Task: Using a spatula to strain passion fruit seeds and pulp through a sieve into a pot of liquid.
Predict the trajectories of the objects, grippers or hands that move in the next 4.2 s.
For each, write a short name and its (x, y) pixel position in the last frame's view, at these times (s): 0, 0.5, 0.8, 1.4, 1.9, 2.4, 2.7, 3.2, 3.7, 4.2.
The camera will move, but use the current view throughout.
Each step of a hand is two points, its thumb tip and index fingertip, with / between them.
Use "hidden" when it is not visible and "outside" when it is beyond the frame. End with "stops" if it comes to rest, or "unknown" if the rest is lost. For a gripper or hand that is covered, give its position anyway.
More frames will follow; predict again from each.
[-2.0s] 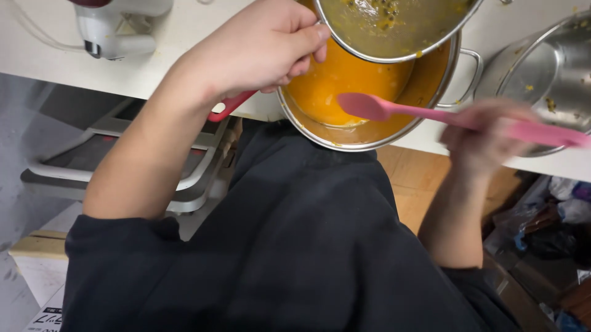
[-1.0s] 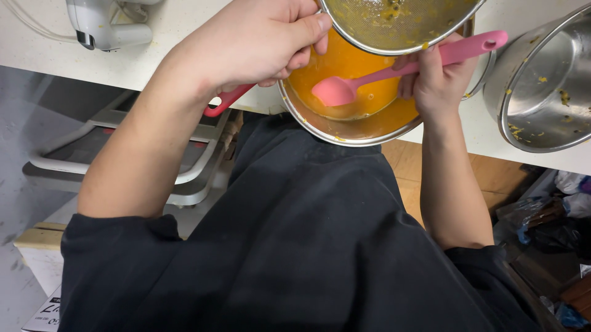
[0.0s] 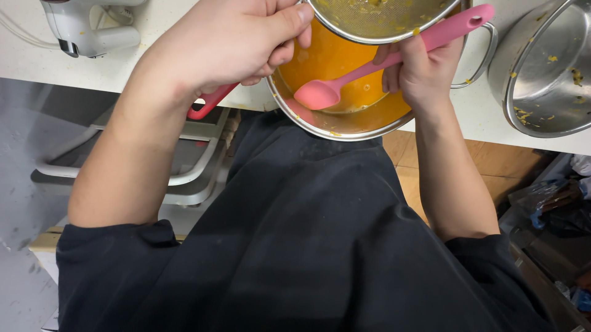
pink silicone spatula: (388, 61) (406, 61) (408, 59) (435, 84) (523, 45) (558, 105) (459, 96) (389, 80) (377, 90) (414, 103)
metal sieve with red handle: (379, 11) (378, 12) (381, 9) outside outside outside (381, 6) (374, 18) (368, 38) hidden
left hand: (307, 6)/(297, 49) (307, 8)/(297, 51) (307, 9)/(297, 49) (304, 11)/(294, 47) (306, 26)/(297, 61) (303, 15)/(293, 53) (305, 17)/(296, 54) (303, 11)/(294, 54) (294, 29)/(292, 54) (284, 33)/(278, 63)
right hand: (408, 26)/(395, 36) (467, 15)/(442, 26) (484, 10)/(451, 38) (547, 42)/(513, 62) outside outside (526, 88)/(497, 87) (403, 83)/(396, 79) (384, 101)/(380, 91) (460, 105)/(435, 96)

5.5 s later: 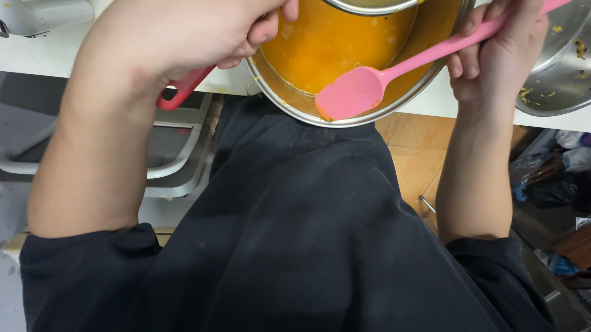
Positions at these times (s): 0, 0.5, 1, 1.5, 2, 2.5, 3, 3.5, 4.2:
pink silicone spatula: (434, 53) (541, 18) (480, 12) (415, 6) outside outside (376, 5) (391, 7) (363, 24)
metal sieve with red handle: (369, 4) outside outside outside outside stops
left hand: outside/(283, 20) outside/(281, 34) outside/(281, 21) outside/(279, 7) outside/(274, 8) stops
right hand: outside/(490, 33) outside unknown

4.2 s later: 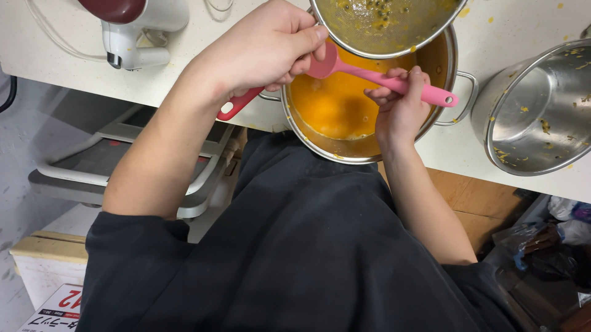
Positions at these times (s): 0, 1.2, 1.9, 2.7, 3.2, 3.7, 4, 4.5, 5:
pink silicone spatula: (377, 78) (478, 84) (398, 87) (387, 82) (381, 85) (379, 86) (390, 97) (385, 100) (540, 99)
metal sieve with red handle: (385, 18) (392, 28) (390, 32) (390, 33) (390, 34) (390, 34) (390, 34) (383, 30) (393, 1)
left hand: (326, 30)/(315, 61) (332, 29)/(322, 60) (328, 29)/(319, 62) (327, 30)/(317, 63) (328, 30)/(316, 64) (327, 29)/(317, 64) (326, 31)/(317, 63) (325, 33)/(315, 64) (327, 59)/(319, 86)
right hand: (420, 70)/(407, 74) (522, 87)/(506, 82) (445, 69)/(430, 75) (426, 59)/(409, 73) (418, 62)/(404, 72) (422, 62)/(406, 75) (446, 75)/(425, 87) (456, 73)/(434, 85) outside

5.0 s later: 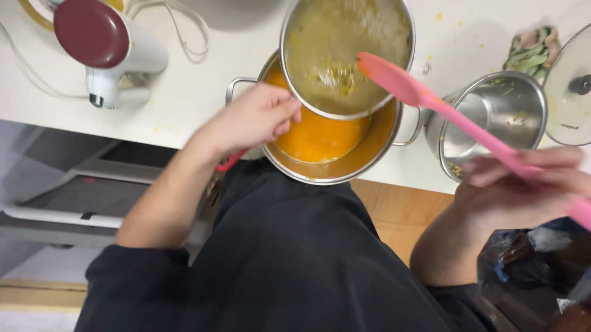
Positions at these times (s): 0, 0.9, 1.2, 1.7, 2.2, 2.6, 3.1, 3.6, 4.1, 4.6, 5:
pink silicone spatula: (466, 125) (495, 134) (457, 131) (444, 125) (436, 136) (419, 117) (405, 121) (415, 123) (416, 111) (415, 120) (401, 128)
metal sieve with red handle: (345, 57) (332, 58) (327, 60) (318, 67) (316, 68) (315, 78) (318, 82) (315, 88) (307, 102) (305, 116) (306, 118)
left hand: (298, 102)/(293, 124) (296, 113)/(294, 131) (290, 109)/(290, 128) (290, 107)/(292, 124) (291, 107)/(292, 124) (291, 110)/(292, 126) (290, 112)/(292, 129) (289, 113)/(291, 130) (287, 122)/(290, 137) stops
right hand: (576, 198)/(546, 168) outside/(569, 171) (514, 136)/(489, 130) (489, 125)/(462, 121) (460, 158)/(461, 150) (427, 128)/(431, 123) (408, 132)/(415, 125) (434, 133)/(436, 130) (454, 127)/(454, 119) (396, 136)/(405, 130) (404, 136)/(412, 129)

